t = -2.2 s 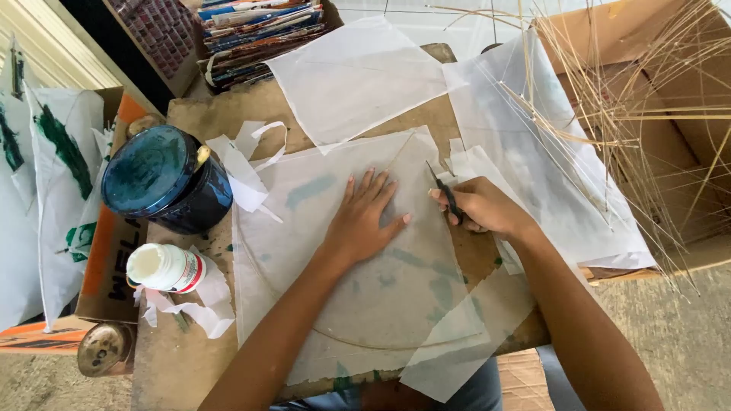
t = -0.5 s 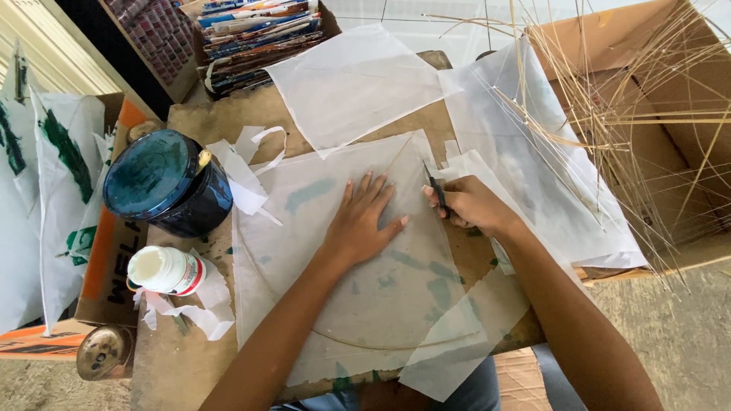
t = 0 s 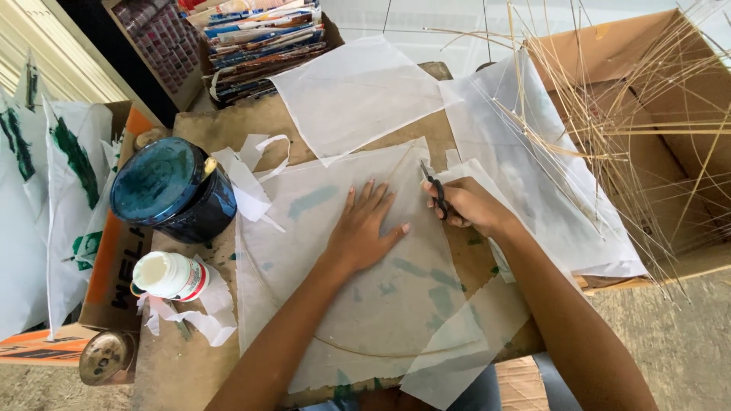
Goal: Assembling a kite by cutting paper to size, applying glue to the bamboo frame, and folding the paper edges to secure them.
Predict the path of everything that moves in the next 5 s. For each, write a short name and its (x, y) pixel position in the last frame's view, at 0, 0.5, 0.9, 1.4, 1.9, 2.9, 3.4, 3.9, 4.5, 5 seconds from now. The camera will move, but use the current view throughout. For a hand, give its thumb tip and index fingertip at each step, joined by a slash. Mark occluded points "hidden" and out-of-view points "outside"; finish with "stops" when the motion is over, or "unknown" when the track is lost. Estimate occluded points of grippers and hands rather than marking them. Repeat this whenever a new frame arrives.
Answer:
black scissors with red-lined handles: (437, 192) (438, 185) (450, 196) (456, 188) (460, 210) (459, 208) (443, 203) (448, 198) (440, 185) (437, 187)
left hand: (410, 223)/(394, 195) (403, 219)/(394, 193) (395, 209)/(390, 184) (415, 203)/(412, 173) (413, 203)/(407, 178) stops
right hand: (424, 185)/(432, 207) (426, 175)/(432, 201) (438, 183)/(449, 210) (438, 173)/(445, 202) (446, 205)/(460, 229) (444, 209)/(460, 229) (432, 210)/(451, 225) (431, 199)/(446, 219) (427, 178)/(434, 201) (424, 174)/(431, 199)

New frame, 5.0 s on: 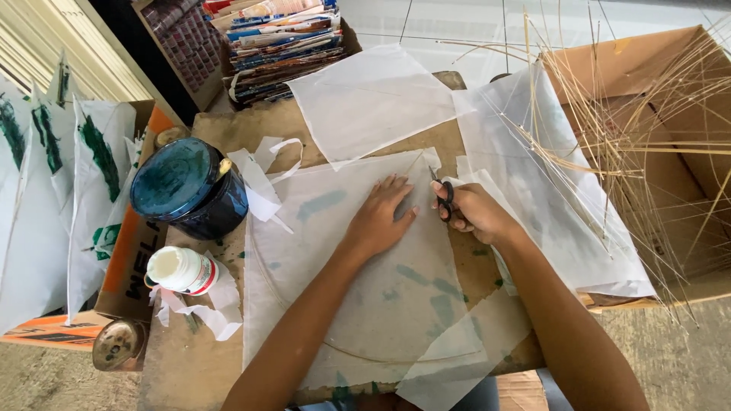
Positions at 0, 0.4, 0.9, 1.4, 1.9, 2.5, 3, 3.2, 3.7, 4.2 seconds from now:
black scissors with red-lined handles: (444, 196) (444, 191) (443, 189) (442, 186) (444, 182) (442, 175) (441, 168) (442, 166) (456, 170) (448, 204)
left hand: (416, 208)/(413, 185) (417, 207)/(413, 186) (417, 208)/(413, 186) (416, 207)/(412, 188) (416, 207)/(412, 186) (415, 208)/(412, 185) (415, 207)/(412, 186) (416, 206)/(412, 185) (416, 207)/(412, 185) (391, 183)/(405, 160)
right hand: (432, 183)/(439, 208) (433, 172)/(439, 199) (434, 169)/(437, 196) (432, 166)/(438, 191) (432, 160)/(435, 185) (433, 157)/(440, 177) (431, 149)/(438, 175) (430, 146)/(439, 169) (443, 147)/(447, 174) (435, 213)/(444, 209)

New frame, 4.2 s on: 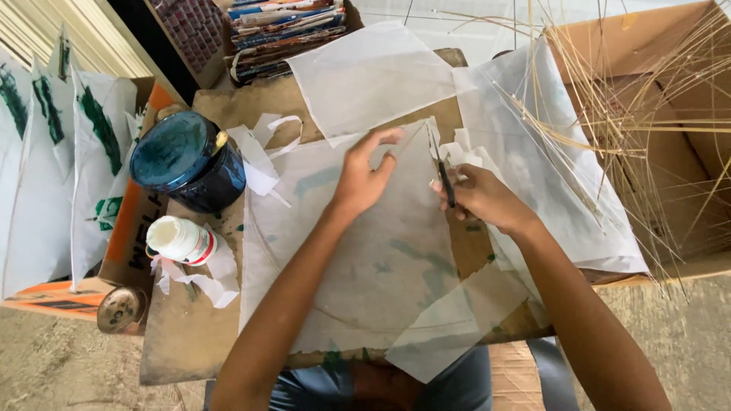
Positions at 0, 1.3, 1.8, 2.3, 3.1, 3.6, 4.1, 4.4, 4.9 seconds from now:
black scissors with red-lined handles: (443, 176) (411, 205) (426, 186) (438, 196) (501, 248) (508, 249) (514, 258) (512, 254) (504, 257)
white paper kite with bamboo frame: (352, 240) (369, 232) (392, 199) (378, 191) (362, 203) (363, 205) (367, 196) (370, 195) (363, 190)
left hand: (387, 155)/(401, 130) (365, 251)/(352, 216) (387, 220)/(381, 183) (392, 232)/(388, 201) (389, 242)/(391, 213) (437, 257)/(440, 230) (487, 235)/(495, 219) (484, 232)/(485, 234) (461, 223)/(469, 213)
right hand: (430, 184)/(441, 182) (400, 216)/(415, 174) (418, 211)/(436, 158) (427, 221)/(443, 187) (511, 265)/(529, 230) (517, 269)/(528, 223) (526, 276)/(532, 217) (523, 272)/(524, 219) (514, 255)/(510, 234)

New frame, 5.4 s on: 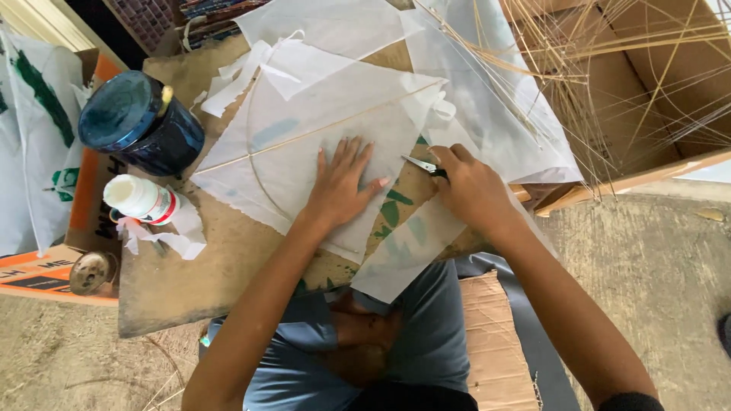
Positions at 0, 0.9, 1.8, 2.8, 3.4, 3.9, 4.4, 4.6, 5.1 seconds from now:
black scissors with red-lined handles: (432, 169) (456, 176) stops
white paper kite with bamboo frame: (306, 139) (319, 142) (346, 125) (335, 125) (331, 127) (332, 129) (342, 130) (344, 130) (354, 133)
left hand: (387, 178)/(372, 145) (334, 173)/(311, 144) (319, 170)/(316, 114) (310, 152)/(297, 112) (340, 173)/(334, 136) (315, 163)/(295, 133) (281, 150)/(275, 128) (282, 156)/(274, 130) (277, 156)/(268, 133)
right hand: (440, 180)/(433, 155) (380, 183)/(363, 161) (380, 171)/(361, 141) (376, 155)/(360, 142) (364, 169)/(351, 156) (317, 163)/(303, 153) (302, 199)/(287, 164) (303, 193)/(297, 157) (304, 179)/(294, 139)

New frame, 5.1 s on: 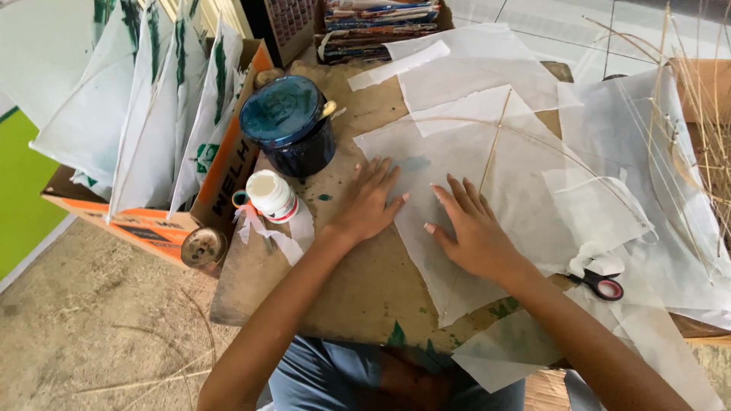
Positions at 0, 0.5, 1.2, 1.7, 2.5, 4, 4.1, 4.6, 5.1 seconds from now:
white paper kite with bamboo frame: (482, 192) (485, 189) (485, 189) (485, 189) (485, 189) (485, 189) (488, 192) (507, 190) (506, 194)
white glue bottle with red label: (273, 196) (273, 196) (273, 196) (328, 197) (350, 190) (291, 178) stops
left hand: (406, 195)/(400, 168) (350, 173)/(346, 147) (246, 180)/(256, 170) (317, 169)/(330, 181) (338, 171)/(356, 172) (375, 182)/(377, 161) (375, 179)/(378, 161) (354, 182)/(358, 168) (365, 162)/(375, 144)
right hand: (428, 228)/(432, 185) (386, 192)/(384, 154) (277, 224)/(264, 194) (339, 233)/(336, 214) (361, 229)/(357, 206) (414, 210)/(413, 178) (421, 216)/(418, 180) (437, 215)/(429, 182) (389, 179)/(384, 150)

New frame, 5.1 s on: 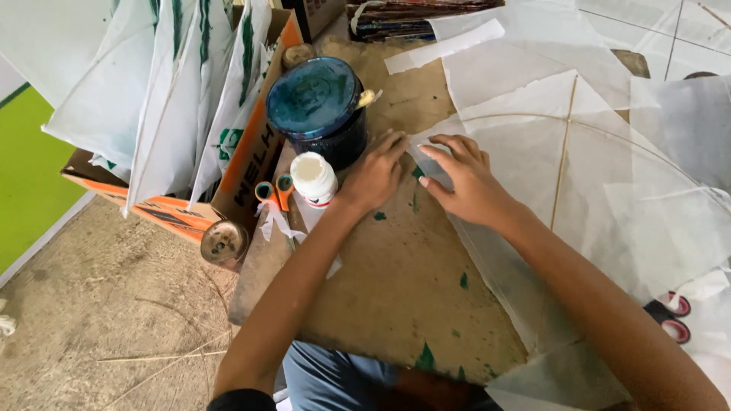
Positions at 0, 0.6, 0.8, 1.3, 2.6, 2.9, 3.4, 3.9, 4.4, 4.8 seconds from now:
white glue bottle with red label: (315, 180) (315, 180) (315, 180) (315, 180) (315, 180) (315, 180) (315, 180) (315, 180) (302, 183) (337, 185)
left hand: (398, 159)/(411, 139) (391, 160)/(398, 137) (392, 162)/(398, 138) (390, 162)/(396, 139) (400, 168)/(409, 147) (401, 166)/(408, 148) (403, 161)/(408, 132) (396, 155)/(399, 131) (273, 161)/(282, 146) (314, 163)/(341, 160)
right hand: (425, 181)/(421, 148) (409, 178)/(412, 152) (411, 176)/(411, 158) (414, 174)/(411, 145) (411, 181)/(410, 157) (419, 198)/(422, 171) (441, 209)/(439, 171) (423, 191)/(417, 152) (322, 202)/(307, 170) (358, 220)/(348, 194)

